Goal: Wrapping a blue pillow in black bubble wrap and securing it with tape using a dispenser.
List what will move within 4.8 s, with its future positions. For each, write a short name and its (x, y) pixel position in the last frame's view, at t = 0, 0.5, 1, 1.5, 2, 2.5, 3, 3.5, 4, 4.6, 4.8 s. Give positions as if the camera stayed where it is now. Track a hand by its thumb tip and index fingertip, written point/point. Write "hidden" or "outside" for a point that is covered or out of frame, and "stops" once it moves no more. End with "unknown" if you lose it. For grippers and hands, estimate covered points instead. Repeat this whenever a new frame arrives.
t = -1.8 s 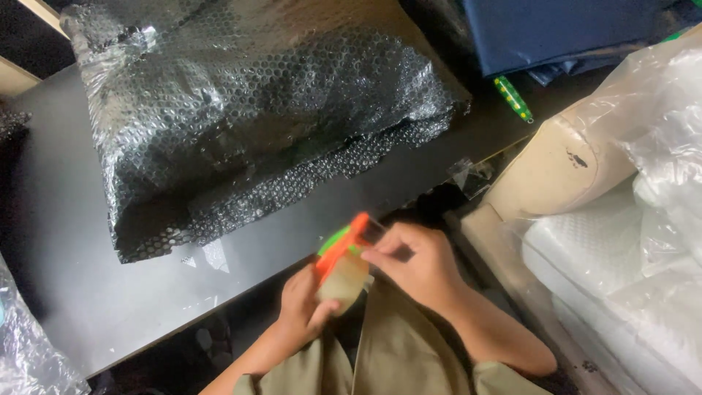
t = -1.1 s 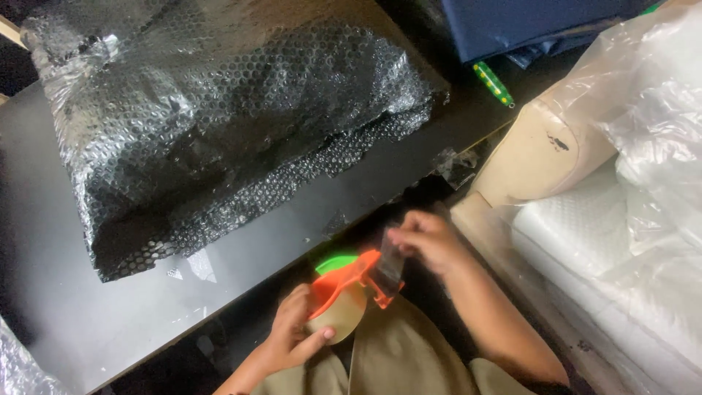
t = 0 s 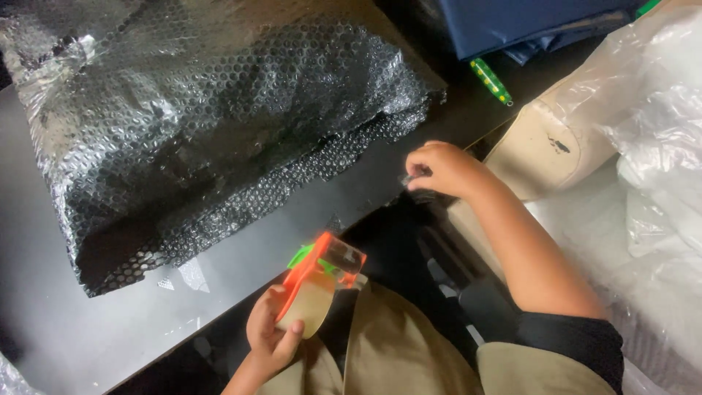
orange tape dispenser with tape roll: (318, 283) (316, 258) (303, 255) (303, 249) (308, 250) (325, 289) (330, 292) (338, 297) (343, 297) (344, 303) (324, 290)
clear tape piece: hidden hidden hidden hidden hidden (368, 241) (358, 261) (374, 270) (388, 261) (384, 270) (392, 213)
left hand: (296, 320)/(287, 312) (294, 300)/(295, 290) (316, 298)/(300, 290) (319, 287)/(303, 276) (321, 295)/(298, 283) (319, 340)/(304, 317) (319, 334)/(297, 332) (336, 334)/(310, 332) (338, 332)/(316, 327) (338, 360)/(317, 333) (315, 340)/(297, 322)
right hand: (412, 189)/(417, 179) (392, 181)/(400, 161) (326, 240)/(333, 218) (318, 238)/(322, 240) (327, 256)/(351, 261) (381, 221)/(400, 221) (349, 243)/(369, 244) (366, 250)/(388, 255) (400, 240)/(422, 238) (376, 259)/(393, 253) (386, 221)/(400, 213)

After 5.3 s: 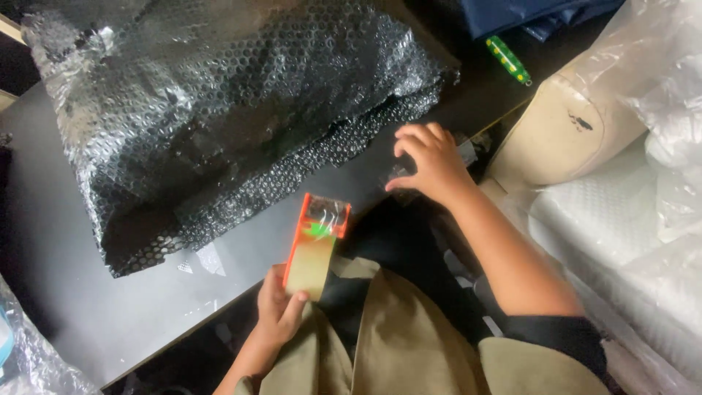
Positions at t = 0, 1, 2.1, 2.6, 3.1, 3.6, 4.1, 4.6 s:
orange tape dispenser with tape roll: (315, 246) (307, 223) (308, 242) (314, 239) (301, 244) (295, 235) (298, 229) (302, 222)
clear tape piece: hidden hidden (322, 201) (332, 206) (372, 225) (380, 214) (372, 211) (361, 208)
left hand: (301, 293)/(297, 271) (331, 266)/(312, 255) (314, 282)/(302, 266) (321, 278)/(306, 270) (311, 281)/(298, 263) (305, 271)/(285, 241) (315, 268)/(299, 252) (317, 264)/(305, 256)
right hand: (389, 187)/(401, 157) (328, 256)/(339, 258) (315, 187)/(334, 184) (325, 187)/(345, 190) (363, 217)/(373, 207) (371, 204)/(380, 180) (312, 213)/(309, 194) (305, 247)/(313, 250)

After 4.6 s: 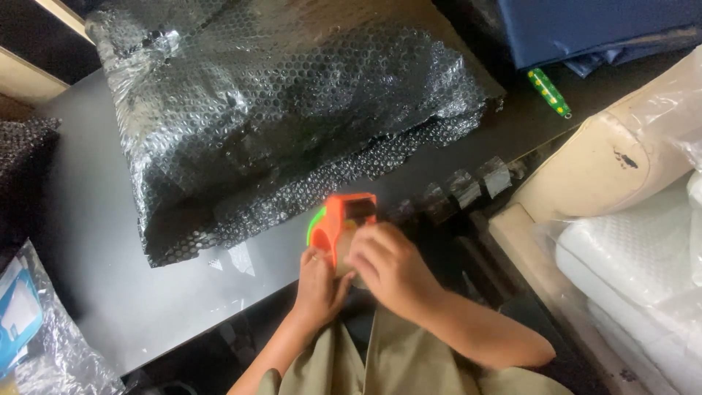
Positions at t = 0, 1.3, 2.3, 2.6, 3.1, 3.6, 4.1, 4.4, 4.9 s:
orange tape dispenser with tape roll: (337, 228) (333, 242) (300, 238) (305, 239) (312, 231) (318, 248) (324, 245) (312, 261) (85, 286)
clear tape piece: hidden (378, 195) (372, 240) stops
clear tape piece: hidden hidden hidden hidden hidden (342, 228) (342, 213) (362, 192) (339, 250)
left hand: (348, 271)/(336, 262) (341, 283)/(322, 263) (309, 275)/(294, 259) (322, 274)/(306, 261) (334, 268)/(313, 263) (337, 282)/(315, 255) (337, 281)/(315, 265) (320, 291)/(296, 266) (134, 285)/(119, 321)
right hand: (350, 252)/(357, 256) (377, 194)/(391, 196) (363, 225)/(382, 199) (326, 226)/(323, 200) (333, 269)/(339, 272) (351, 218)/(362, 222) (327, 200)/(347, 203) (361, 182)/(377, 183) (337, 255)/(347, 249)

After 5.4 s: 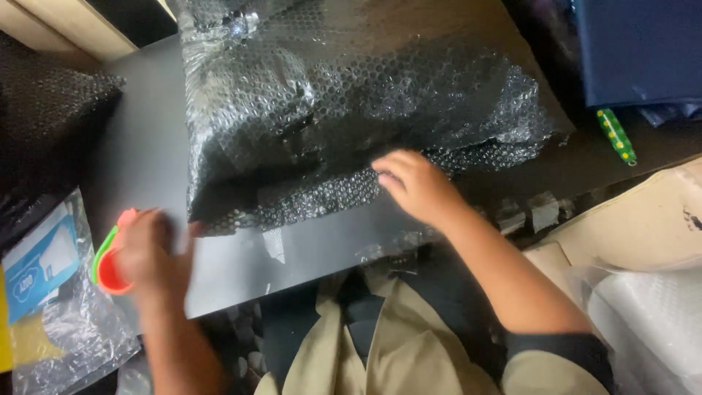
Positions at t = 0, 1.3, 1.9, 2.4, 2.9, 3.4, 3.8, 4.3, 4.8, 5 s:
orange tape dispenser with tape roll: (115, 258) (130, 257) stops
pillow in black bubble wrap: (360, 93) (366, 65) (371, 50) (366, 55) (362, 58) (356, 56) (353, 47) (358, 51) (364, 73) (367, 71)
clear tape piece: (544, 211) (544, 211) (544, 211) (544, 211) (539, 205) (362, 109) (365, 112) (381, 117) (397, 121) (397, 121)
left hand: (196, 227)/(169, 214) (359, 161)/(349, 156) (347, 128)/(346, 123) (346, 121)/(341, 114) (345, 127)/(338, 117) (346, 125)/(338, 115) (346, 125)/(339, 117) (281, 123)/(267, 112) (209, 183)/(213, 188) (213, 206)/(215, 198)
right hand: (381, 180)/(373, 169) (387, 160)/(385, 156) (380, 130)/(368, 111) (579, 211)/(585, 205) (539, 220)/(545, 222) (373, 128)/(371, 118) (373, 121)/(369, 107) (362, 136)/(352, 108) (263, 182)/(271, 187) (295, 199)/(302, 204)

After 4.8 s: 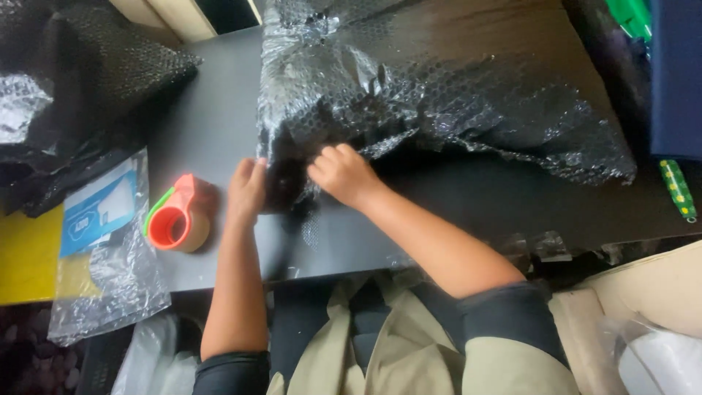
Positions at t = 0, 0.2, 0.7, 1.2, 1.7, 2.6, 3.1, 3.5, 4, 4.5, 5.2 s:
pillow in black bubble wrap: (433, 82) (437, 80) (440, 74) (433, 73) (432, 75) (435, 79) (423, 91) (421, 93) (420, 92) (414, 92) (418, 76)
clear tape piece: (548, 246) (548, 246) (548, 246) (548, 246) (548, 246) (548, 246) (548, 246) (548, 246) (545, 254) (580, 269) (311, 155)
left hand: (263, 162)/(265, 168) (263, 184)/(265, 178) (326, 224)/(328, 186) (326, 204)/(333, 189) (326, 211)/(326, 184) (313, 179)/(310, 168) (309, 183)/(304, 171) (315, 180)/(309, 168) stops
right hand: (313, 170)/(319, 176) (338, 192)/(344, 199) (348, 209)/(357, 221) (336, 177)/(341, 181) (333, 194)/(342, 203) (344, 165)/(358, 133) (599, 287)/(583, 274) (557, 275)/(567, 262) (556, 270)/(558, 270) (584, 285)/(594, 286) (310, 148)/(313, 157)

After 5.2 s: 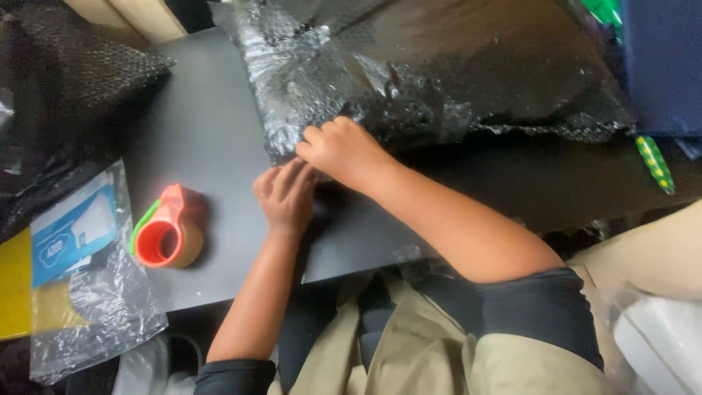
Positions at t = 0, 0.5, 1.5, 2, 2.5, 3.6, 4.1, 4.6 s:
pillow in black bubble wrap: (417, 66) (420, 58) (425, 64) (397, 87) (399, 73) stops
left hand: (316, 176)/(311, 167) (310, 172)/(310, 162) (315, 173)/(320, 159) (340, 182)/(338, 164) (453, 207)/(459, 201) (473, 205)/(472, 198) (472, 209)/(486, 206) (475, 188)/(499, 175)
right hand: (311, 146)/(316, 155) (320, 168)/(313, 158) (576, 112)/(609, 85) (519, 229)/(540, 215) (510, 226)/(499, 204) (489, 212)/(485, 207) (512, 177)/(542, 180) (576, 225)/(578, 227)

